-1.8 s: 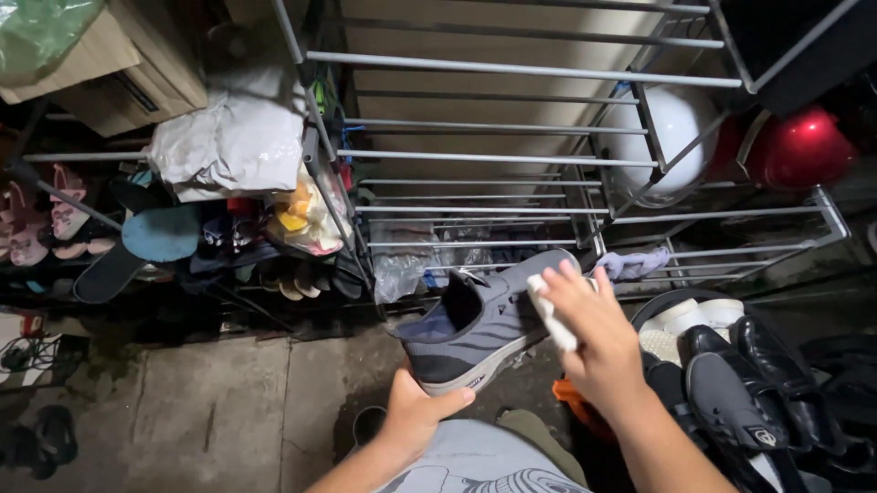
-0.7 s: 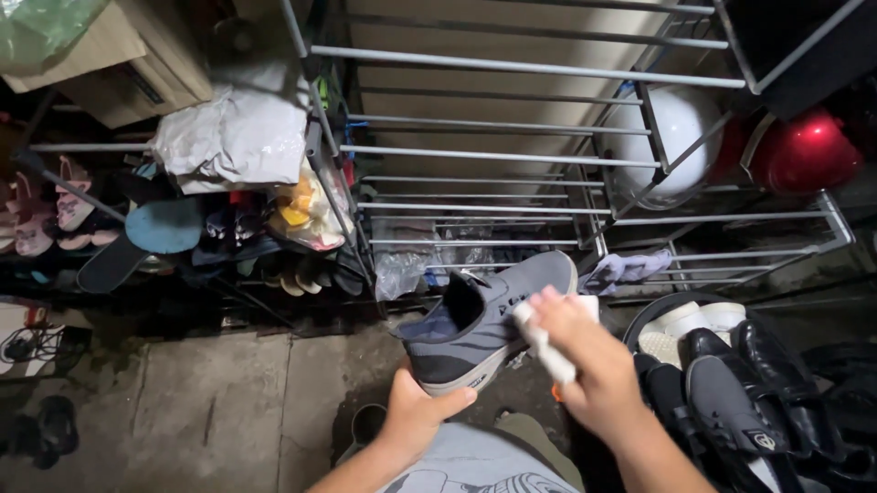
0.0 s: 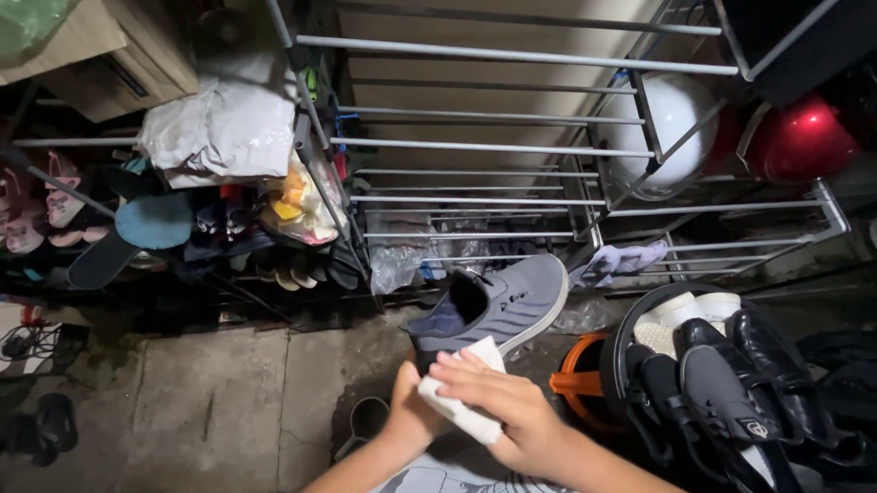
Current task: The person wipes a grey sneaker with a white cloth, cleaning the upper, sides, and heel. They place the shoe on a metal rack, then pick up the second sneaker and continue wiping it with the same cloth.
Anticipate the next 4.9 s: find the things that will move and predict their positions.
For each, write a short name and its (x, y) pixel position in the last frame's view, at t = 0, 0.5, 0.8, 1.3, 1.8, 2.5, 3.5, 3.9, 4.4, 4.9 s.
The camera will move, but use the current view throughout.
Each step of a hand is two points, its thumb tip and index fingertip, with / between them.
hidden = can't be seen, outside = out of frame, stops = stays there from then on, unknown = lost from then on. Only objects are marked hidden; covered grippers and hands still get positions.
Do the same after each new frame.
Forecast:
grey sneaker: (489, 312) (483, 318) (480, 313) (484, 318) (460, 347) (446, 355) (450, 375) (464, 373) (557, 358) (627, 341)
white cloth: (463, 389) (551, 315) (521, 339) (490, 398) (548, 357) (509, 328) (513, 373) (491, 384) (614, 343) (684, 334)
left hand: (484, 384)/(470, 357) (471, 387)/(450, 354) (471, 384)/(452, 350) (472, 390)/(431, 317) (442, 364)/(421, 311) (404, 338)/(415, 282) (407, 414)/(426, 356) (424, 436)/(444, 381) (514, 433)/(529, 379) (600, 422)/(606, 367)
right hand: (461, 413)/(438, 389) (548, 334)/(521, 307) (507, 359)/(490, 330) (479, 407)/(468, 378) (544, 356)/(555, 338) (500, 386)/(503, 382) (560, 428)/(530, 419) (536, 440)/(495, 428) (668, 398)/(626, 385) (752, 374)/(691, 374)

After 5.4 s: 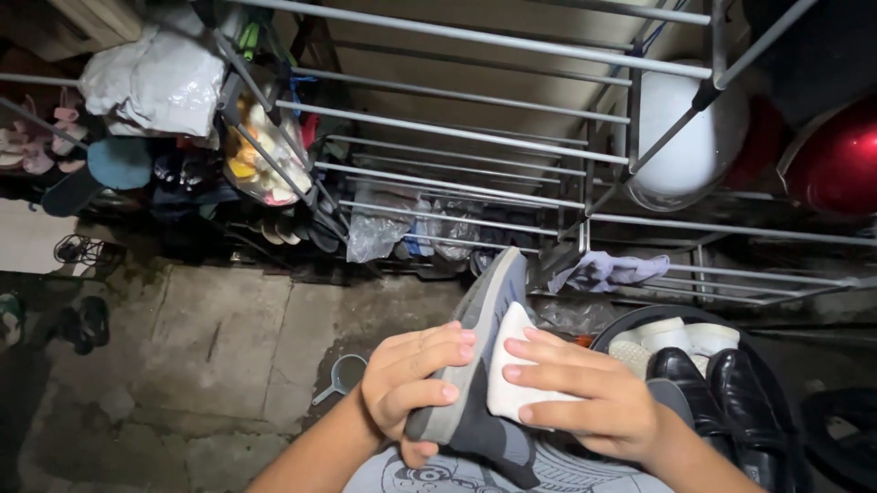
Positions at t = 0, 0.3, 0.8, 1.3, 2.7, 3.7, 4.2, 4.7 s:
grey sneaker: (478, 367) (480, 362) (462, 353) (463, 357) (457, 348) (434, 330) (457, 332) (448, 337)
white cloth: (523, 367) (556, 371) (503, 365) (492, 360) (504, 355) (496, 327) (514, 326) (491, 334)
left hand: (420, 455)/(453, 391) (417, 444)/(441, 383) (405, 432)/(425, 371) (418, 432)/(446, 372) (452, 344)/(470, 299) (401, 291)/(431, 265) (423, 287)/(409, 290) (438, 365)/(413, 304)
right hand: (574, 429)/(522, 417) (602, 423)/(554, 411) (548, 422)/(501, 413) (518, 412)/(486, 395) (516, 432)/(481, 414) (491, 392)/(472, 378) (526, 382)/(502, 360) (493, 397)/(474, 370)

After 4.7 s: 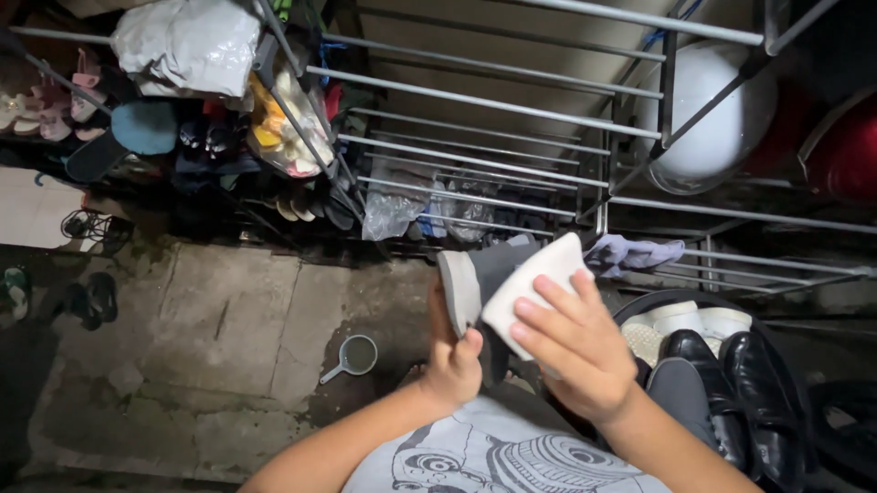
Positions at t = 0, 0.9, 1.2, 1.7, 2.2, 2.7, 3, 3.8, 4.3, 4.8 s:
grey sneaker: (480, 304) (460, 293) (458, 300) (453, 298) (440, 291) (483, 275) (499, 291) (488, 283) (484, 267) (463, 253)
white cloth: (534, 293) (491, 319) (505, 330) (533, 333) (518, 365) (525, 369) (527, 310) (522, 324) (551, 372) (523, 369)
left hand: (471, 330)/(443, 272) (421, 308)/(493, 301) (409, 310)/(429, 302) (391, 284)/(438, 261) (358, 267)/(420, 230) (447, 312)/(527, 311) (455, 318)/(517, 300) (435, 287)/(514, 282) (425, 277)/(508, 280) (412, 275)/(501, 276)
right hand: (537, 354)/(517, 328) (483, 375)/(461, 356) (505, 388)/(479, 368) (533, 384)/(520, 351) (527, 402)/(503, 377) (528, 411)/(515, 381) (522, 369)/(498, 339) (533, 359)/(501, 337) (588, 426)/(544, 378) (546, 408)/(513, 382)

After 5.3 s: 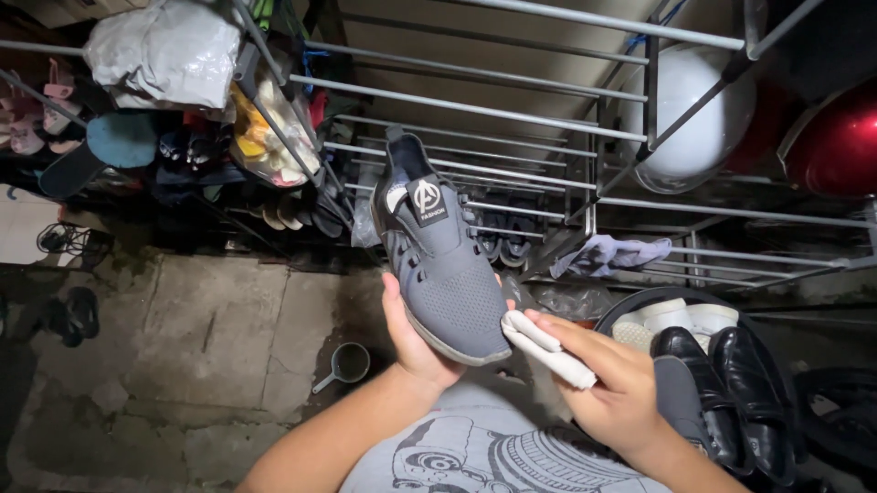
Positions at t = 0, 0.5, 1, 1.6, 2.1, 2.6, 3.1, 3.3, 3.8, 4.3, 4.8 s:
grey sneaker: (438, 253) (437, 252) (454, 261) (503, 298) (522, 311) (492, 293) (447, 279) (422, 282) (382, 296) (370, 302) (378, 302)
white cloth: (545, 348) (538, 347) (538, 337) (590, 333) (592, 337) (566, 333) (581, 307) (586, 294) (469, 317) (408, 321) (376, 346)
left hand: (388, 277)/(478, 263) (388, 274)/(474, 258) (400, 275)/(496, 274) (448, 270)/(534, 298) (438, 249)/(492, 262) (497, 377)/(453, 255) (409, 298)/(431, 284) (385, 305)/(420, 299) (364, 327)/(348, 285) (371, 344)/(372, 304) (388, 350)/(390, 315)
right hand: (544, 358)/(542, 325) (560, 412)/(533, 368) (545, 388)/(533, 374) (600, 328)/(589, 287) (575, 300)/(584, 318) (544, 291)/(544, 306) (629, 298)/(595, 238) (578, 293)/(634, 252) (461, 320)/(477, 309) (405, 324)/(413, 314) (363, 347)/(386, 326)

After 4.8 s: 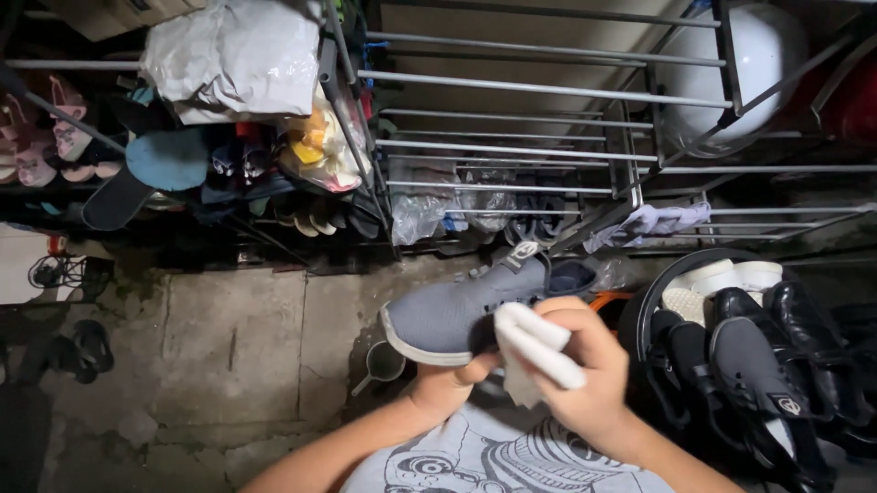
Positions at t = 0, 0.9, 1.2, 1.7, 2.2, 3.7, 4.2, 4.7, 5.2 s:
grey sneaker: (480, 301) (492, 298) (495, 299) (497, 306) (507, 322) (468, 301) (461, 311) (466, 325) (471, 307)
white cloth: (534, 351) (518, 352) (517, 369) (576, 385) (596, 345) (515, 335) (543, 397) (509, 355) (558, 378)
left hand: (501, 349)/(493, 313) (500, 351)/(468, 295) (502, 341)/(464, 285) (492, 344)/(448, 288) (497, 344)/(458, 315) (412, 298)/(511, 283) (397, 294)/(506, 274) (408, 290)/(517, 288) (415, 301)/(502, 274)
right hand: (522, 353)/(539, 328) (506, 358)/(514, 334) (507, 379)/(511, 354) (575, 414)/(570, 352) (587, 350)/(596, 315) (527, 390)/(494, 366) (582, 456)/(534, 438) (522, 397)/(495, 373) (575, 434)/(553, 409)

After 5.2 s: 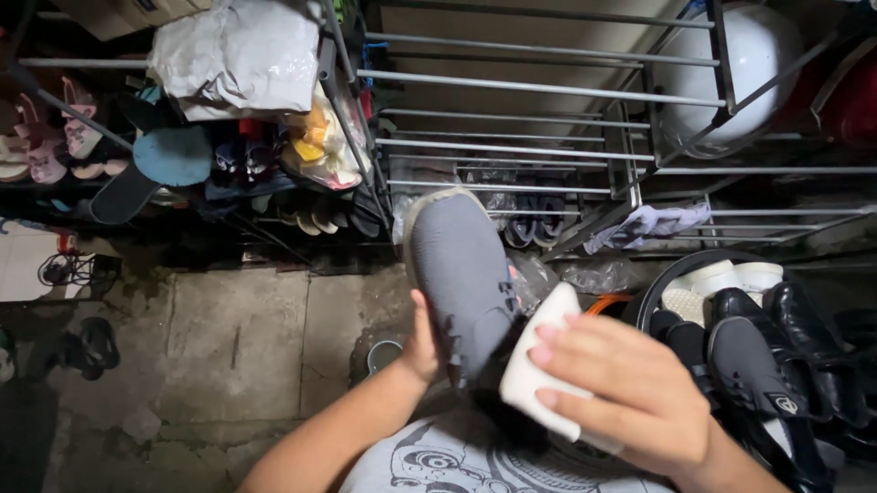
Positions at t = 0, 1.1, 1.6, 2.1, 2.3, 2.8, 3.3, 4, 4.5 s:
grey sneaker: (466, 301) (485, 297) (464, 290) (482, 301) (467, 292) (462, 308) (462, 314) (460, 316) (451, 310)
white cloth: (545, 364) (529, 302) (517, 326) (517, 304) (501, 323) (568, 345) (504, 341) (520, 300) (529, 342)
left hand: (411, 294)/(498, 270) (455, 305)/(474, 281) (425, 290)/(445, 290) (441, 311)/(458, 293) (422, 292)/(444, 286) (398, 294)/(498, 272) (413, 287)/(513, 280) (420, 252)/(513, 250) (389, 253)/(451, 245)
right hand: (561, 419)/(540, 394) (538, 350)/(507, 332) (516, 377)/(496, 360) (527, 350)/(501, 327) (508, 367)/(484, 346) (577, 394)/(561, 362) (509, 378)/(492, 350) (506, 347)/(503, 316) (538, 376)/(521, 348)

